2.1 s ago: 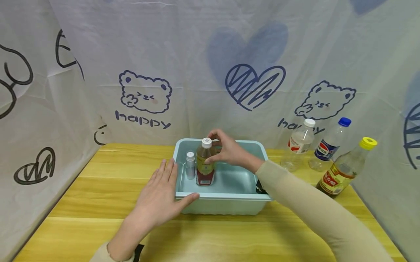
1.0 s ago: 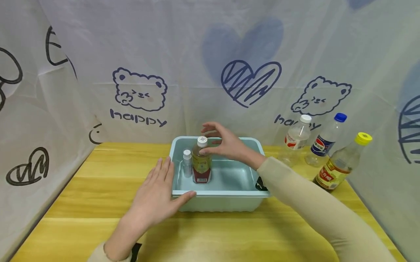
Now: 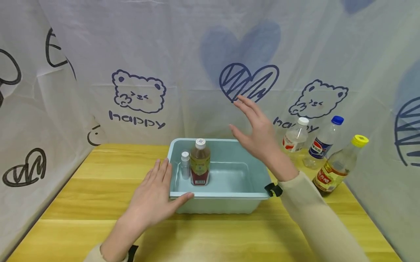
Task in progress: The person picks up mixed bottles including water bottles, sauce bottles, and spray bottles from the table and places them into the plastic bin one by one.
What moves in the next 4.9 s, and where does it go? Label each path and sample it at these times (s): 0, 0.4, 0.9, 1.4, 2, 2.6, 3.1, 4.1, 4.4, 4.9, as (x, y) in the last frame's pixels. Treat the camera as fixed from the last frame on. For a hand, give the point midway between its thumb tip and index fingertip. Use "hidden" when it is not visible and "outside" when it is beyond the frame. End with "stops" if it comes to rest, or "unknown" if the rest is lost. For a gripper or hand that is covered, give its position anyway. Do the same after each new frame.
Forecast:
soy sauce bottle with yellow cap: (338, 167) (338, 167) (338, 167) (338, 167) (338, 167) (338, 167) (337, 167) (336, 166) (332, 165) (328, 155)
right hand: (230, 114) (258, 115) (294, 129) (324, 139) (349, 149) (342, 155) (337, 156) (334, 155) (329, 153) (327, 147)

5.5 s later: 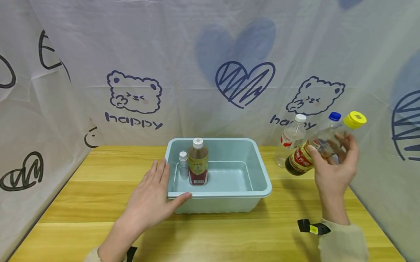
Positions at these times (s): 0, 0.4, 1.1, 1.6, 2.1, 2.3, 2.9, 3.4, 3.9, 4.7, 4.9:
soy sauce bottle with yellow cap: (322, 146) (318, 144) (313, 142) (293, 139) (264, 135) (254, 135) (236, 141) (227, 148) (224, 154) stops
right hand: (321, 138) (316, 138) (312, 140) (293, 135) (264, 130) (253, 131) (235, 133) (225, 140) (222, 145) stops

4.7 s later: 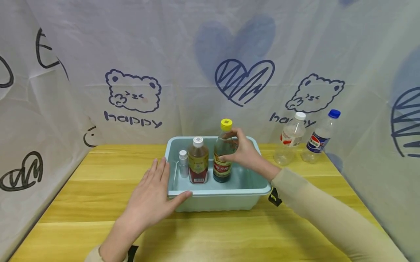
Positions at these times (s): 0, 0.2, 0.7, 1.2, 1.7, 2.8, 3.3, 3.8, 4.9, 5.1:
right hand: (221, 144) (221, 144) (226, 140) (236, 138) (257, 131) (295, 123) (291, 127) (289, 130) (293, 132) (293, 132)

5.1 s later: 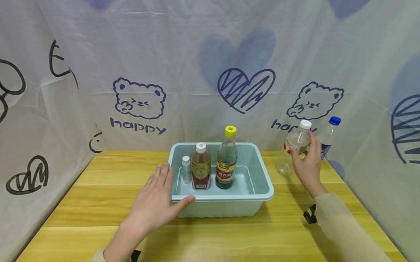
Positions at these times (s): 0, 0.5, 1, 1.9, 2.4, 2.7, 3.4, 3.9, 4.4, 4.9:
clear water bottle with red and white label: (293, 147) (294, 147) (294, 144) (289, 136) (282, 139) (272, 144) (246, 154) (229, 158) (215, 162) (203, 166)
right hand: (294, 138) (295, 139) (296, 138) (292, 132) (286, 137) (277, 143) (252, 151) (235, 154) (220, 155) (206, 159)

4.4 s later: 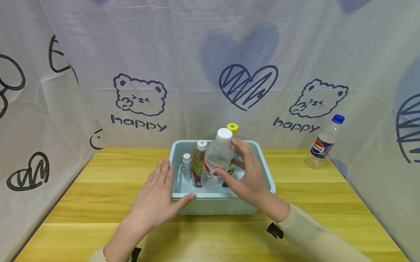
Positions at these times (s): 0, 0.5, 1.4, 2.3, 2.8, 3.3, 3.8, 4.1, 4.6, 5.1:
clear water bottle with red and white label: (217, 160) (204, 164) (191, 172) stops
right hand: (221, 153) (207, 157) (194, 163) (192, 162) (201, 156) (215, 155) (240, 151) (254, 149) (277, 147) (305, 142)

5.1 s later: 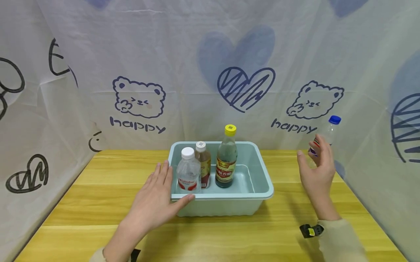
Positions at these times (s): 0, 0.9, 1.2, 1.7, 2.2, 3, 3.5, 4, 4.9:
Pepsi bottle with blue cap: (323, 140) (323, 140) (323, 140) (320, 142) (320, 141) (315, 142) (312, 142) (307, 141) (305, 136)
right hand: (302, 143) (331, 130) (331, 128) (323, 132) (321, 131) (317, 132) (315, 131) (308, 131) (312, 128)

